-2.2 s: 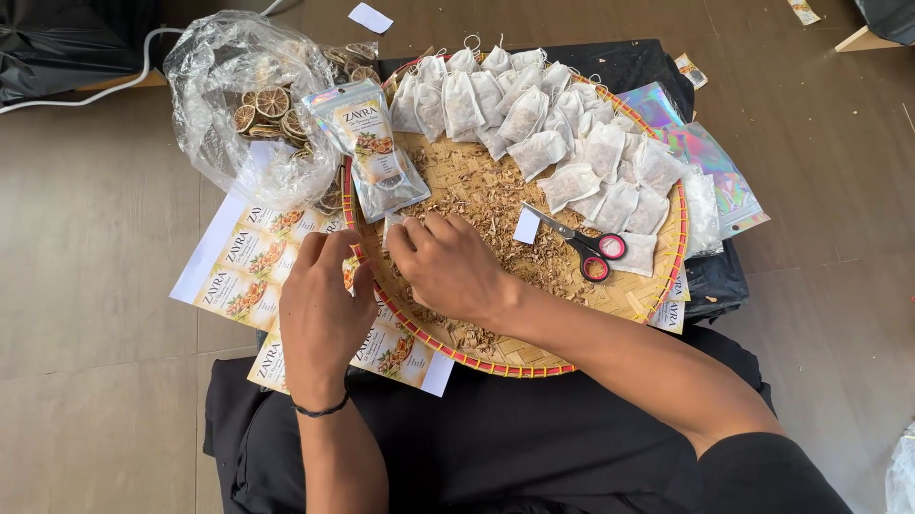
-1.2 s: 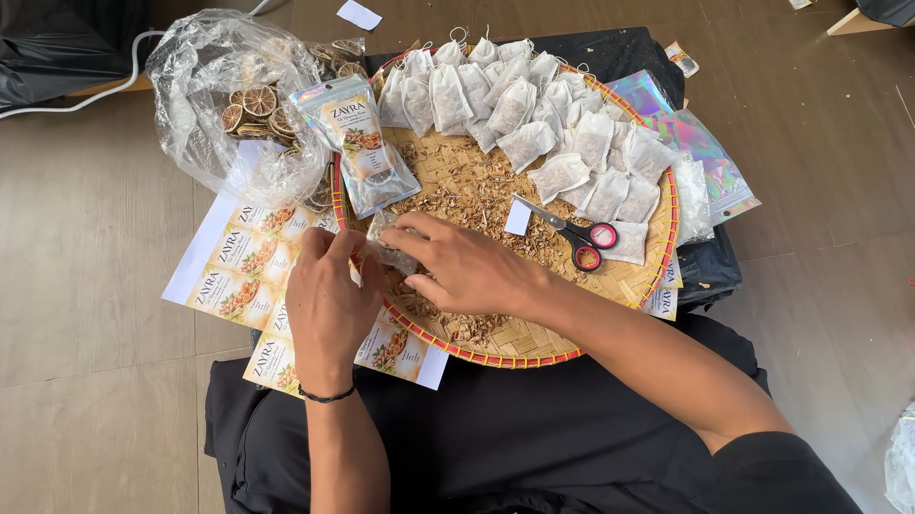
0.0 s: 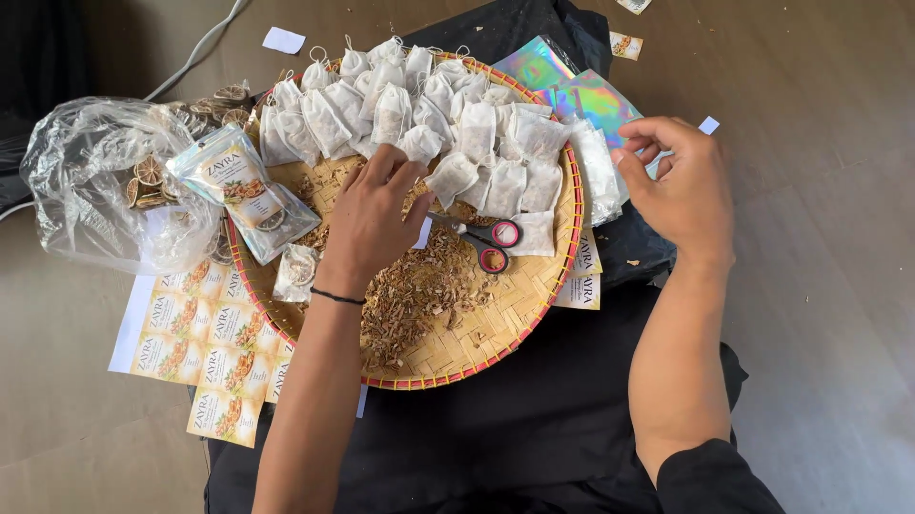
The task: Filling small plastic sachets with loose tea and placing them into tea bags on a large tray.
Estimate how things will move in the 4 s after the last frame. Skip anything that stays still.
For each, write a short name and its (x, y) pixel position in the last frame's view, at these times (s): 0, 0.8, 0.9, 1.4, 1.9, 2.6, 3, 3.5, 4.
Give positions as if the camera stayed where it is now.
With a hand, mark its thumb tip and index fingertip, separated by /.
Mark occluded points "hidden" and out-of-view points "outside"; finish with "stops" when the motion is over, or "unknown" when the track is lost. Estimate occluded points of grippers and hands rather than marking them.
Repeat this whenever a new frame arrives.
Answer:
small dotted translucent plastic sachet: (606, 160) (603, 119) (575, 129) (486, 154) (485, 187) (424, 147) (403, 139) (425, 215) (426, 214)
left hand: (430, 196)/(425, 173) (426, 183)/(412, 165) (427, 184)/(412, 158) (451, 238)/(427, 157) (475, 200)/(479, 192) (392, 159)/(401, 172) (375, 157)/(386, 168) (410, 242)/(414, 243) (414, 254)/(415, 227)
right hand: (619, 153)/(621, 137) (644, 106)/(639, 98) (612, 109)/(607, 106) (520, 139)/(507, 148) (494, 178)/(493, 169) (613, 141)/(611, 127) (597, 146)/(590, 137) (458, 201)/(452, 187) (456, 186)/(440, 169)

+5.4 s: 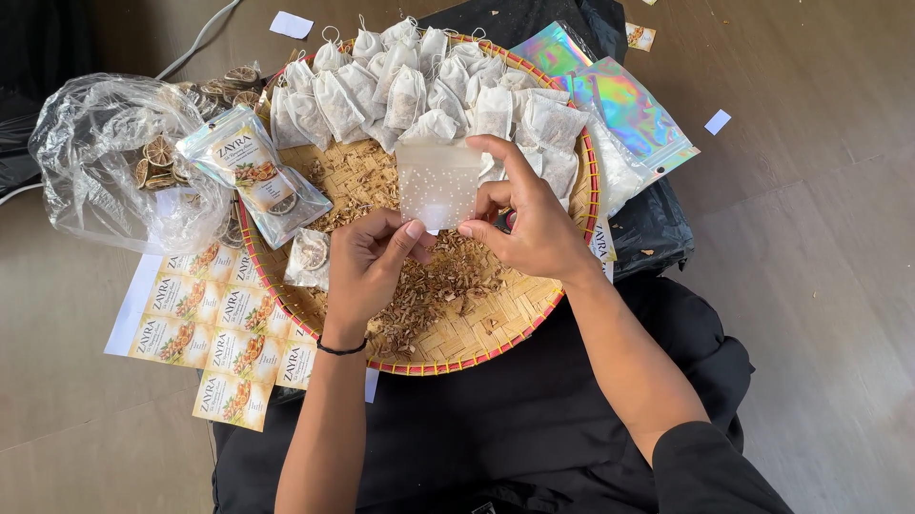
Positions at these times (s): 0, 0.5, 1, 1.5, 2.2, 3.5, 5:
small dotted translucent plastic sachet: (437, 184) (433, 204) (423, 225) (433, 218) stops
white filled tea bag: (553, 121) (553, 121) (553, 121) (553, 121) (553, 121) (553, 121) (572, 135)
left hand: (417, 222)/(426, 238) (421, 227)/(421, 206) (403, 215)/(401, 228) (433, 235)/(422, 238) (436, 241)/(420, 243) (440, 257)/(433, 229) (442, 264)/(447, 225)
right hand: (468, 225)/(468, 140) (470, 245)/(455, 164) (458, 237)/(473, 193) (453, 217)/(439, 206) (449, 226)/(439, 240) (549, 156)/(527, 107) (563, 141)/(587, 130)

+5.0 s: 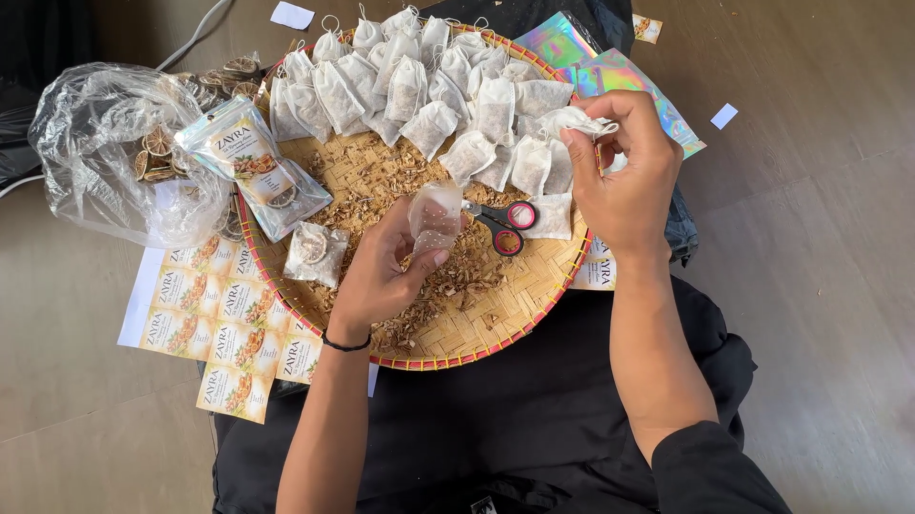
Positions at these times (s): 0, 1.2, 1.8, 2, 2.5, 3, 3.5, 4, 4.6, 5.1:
small dotted translucent plastic sachet: (435, 216) (433, 219) (418, 214) (420, 213) (416, 221) (416, 219) (426, 211) (421, 233) (423, 234) (430, 230)
white filled tea bag: (575, 124) (442, 226) (419, 226) (420, 227) (419, 238) (418, 236) (425, 226) (419, 247) (418, 249) (427, 244)
left hand: (442, 259)/(446, 219) (447, 256)/(449, 219) (440, 245)/(439, 211) (433, 247)/(433, 210) (433, 254)/(434, 217) (432, 249)/(431, 199) (370, 244)/(360, 177) (155, 173)/(149, 142) (192, 176)/(192, 163) (169, 168)/(171, 167)
right hand: (566, 131)/(591, 119) (449, 222)/(443, 208) (437, 234)/(427, 210) (438, 240)/(420, 213) (441, 236)/(425, 237) (442, 237)/(429, 237) (445, 234)/(438, 225) (441, 247)/(429, 245) (439, 246)/(426, 241) (450, 251)/(439, 232)

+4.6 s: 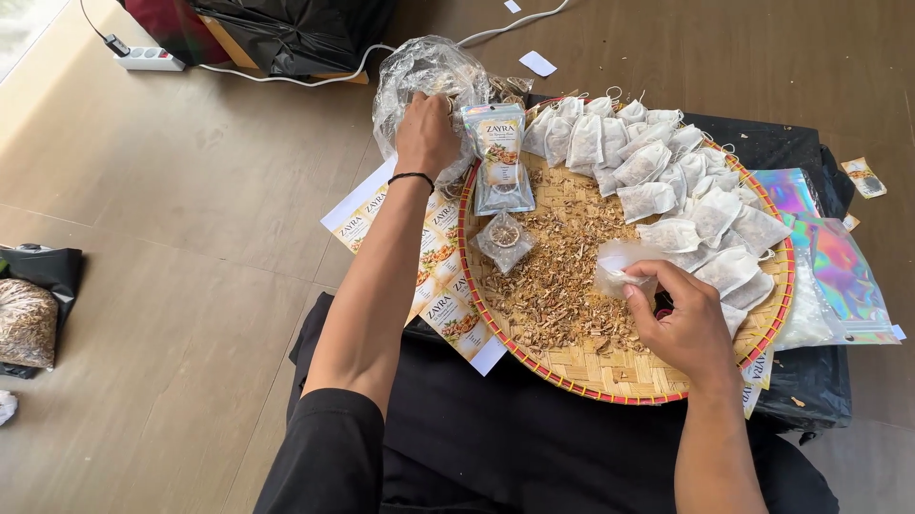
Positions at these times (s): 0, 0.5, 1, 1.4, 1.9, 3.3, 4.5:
small dotted translucent plastic sachet: (623, 268) (629, 268) (634, 259) (657, 243) (654, 241) (646, 250) (650, 241)
white filled tea bag: (626, 277) (632, 277) (635, 269) (651, 253) stops
dried citrus slice: hidden (445, 113) (590, 123) (636, 214) (642, 220) (655, 238) (652, 237)
left hand: (437, 135)/(442, 126) (435, 122)/(436, 122) (593, 132)/(583, 129) (630, 219)/(622, 214) (636, 227)/(631, 220) (643, 233)/(646, 235) (640, 243)/(657, 231)
right hand: (630, 284)/(625, 275) (636, 293)/(638, 274) (642, 287)/(644, 266) (652, 262)/(653, 250) (654, 260)/(652, 249) (641, 262)/(635, 250) (651, 255)/(646, 247)

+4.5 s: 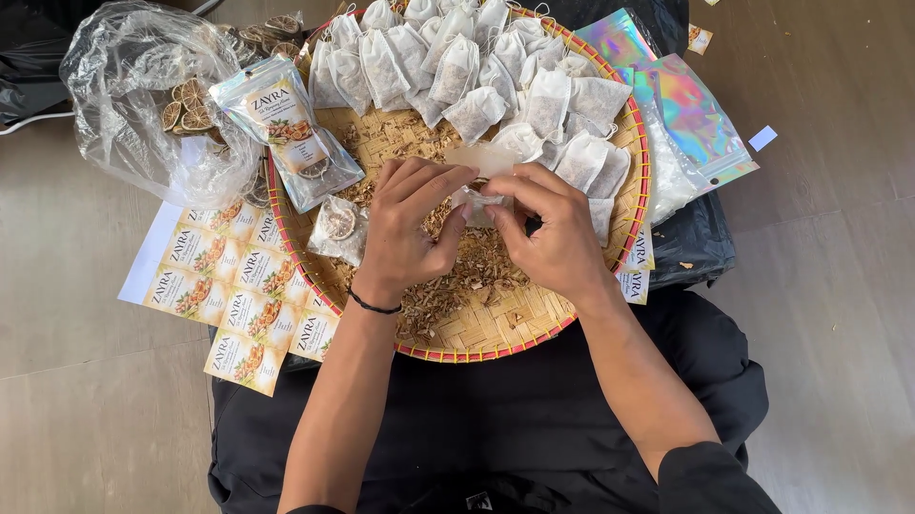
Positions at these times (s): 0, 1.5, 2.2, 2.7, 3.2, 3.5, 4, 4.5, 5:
small dotted translucent plastic sachet: (480, 188) (487, 188) (478, 186) (477, 214) (481, 219) (486, 226) (482, 226) (482, 233) (484, 241)
white filled tea bag: (482, 208) (487, 204) (482, 198) (480, 221) (480, 226) (483, 231) (480, 230) (479, 235) (482, 244)
left hand: (468, 197)/(480, 176) (467, 206)/(478, 209) (480, 213)/(468, 160) (478, 223)/(478, 193) (468, 209)/(480, 198) (462, 206)/(477, 192) (461, 209)/(472, 192) (465, 214)/(477, 197) (463, 220)/(475, 210)
right hand: (491, 202)/(480, 196) (487, 206)/(481, 177) (487, 216)/(485, 160) (492, 207)/(487, 189) (502, 205)/(491, 189) (505, 201)/(499, 191) (508, 200)/(499, 187) (508, 206)/(500, 197) (510, 204)/(504, 205)

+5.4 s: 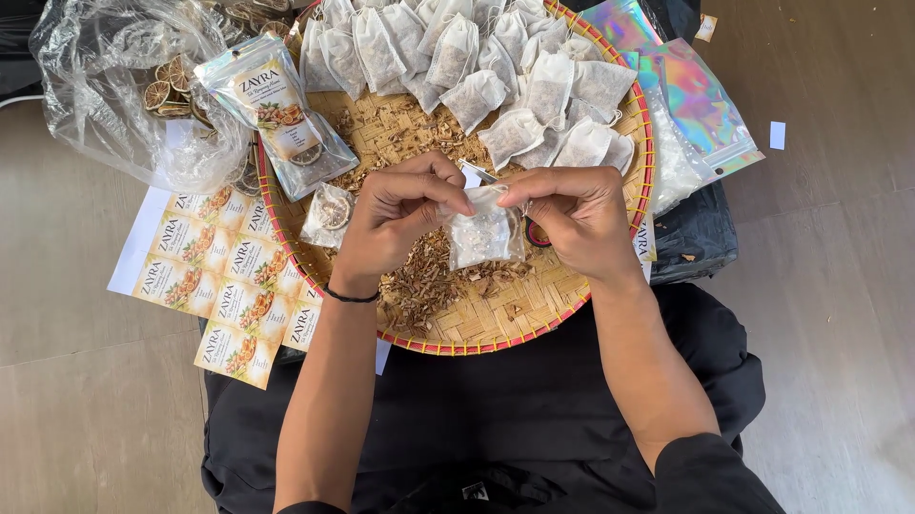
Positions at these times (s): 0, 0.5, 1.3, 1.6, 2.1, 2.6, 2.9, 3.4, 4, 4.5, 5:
small dotted translucent plastic sachet: (482, 227) (479, 222) (478, 219) (479, 216) (478, 213) (478, 215) (477, 216) (473, 208) (459, 199) (457, 200) (465, 197)
white filled tea bag: (480, 231) (479, 227) (478, 223) (479, 220) (478, 218) (478, 218) (477, 219) (473, 211) (460, 200) stops
left hand: (457, 201)/(473, 212) (454, 205)/(470, 210) (450, 227)/(470, 214) (471, 220)/(475, 210) (464, 214)/(470, 197) (459, 217)/(465, 185) (455, 219)/(461, 181) (457, 225)/(470, 172) (465, 207)/(457, 184) (470, 211)/(461, 187) (475, 207)/(475, 184)
right hand: (517, 195)/(510, 205) (529, 200)/(512, 200) (495, 212)/(501, 202) (494, 207)/(503, 182) (502, 209)/(502, 196) (507, 205)/(501, 195) (512, 206)/(504, 195) (507, 198)/(498, 190) (510, 190)/(516, 178) (495, 190)/(495, 187) (495, 197)/(498, 201)

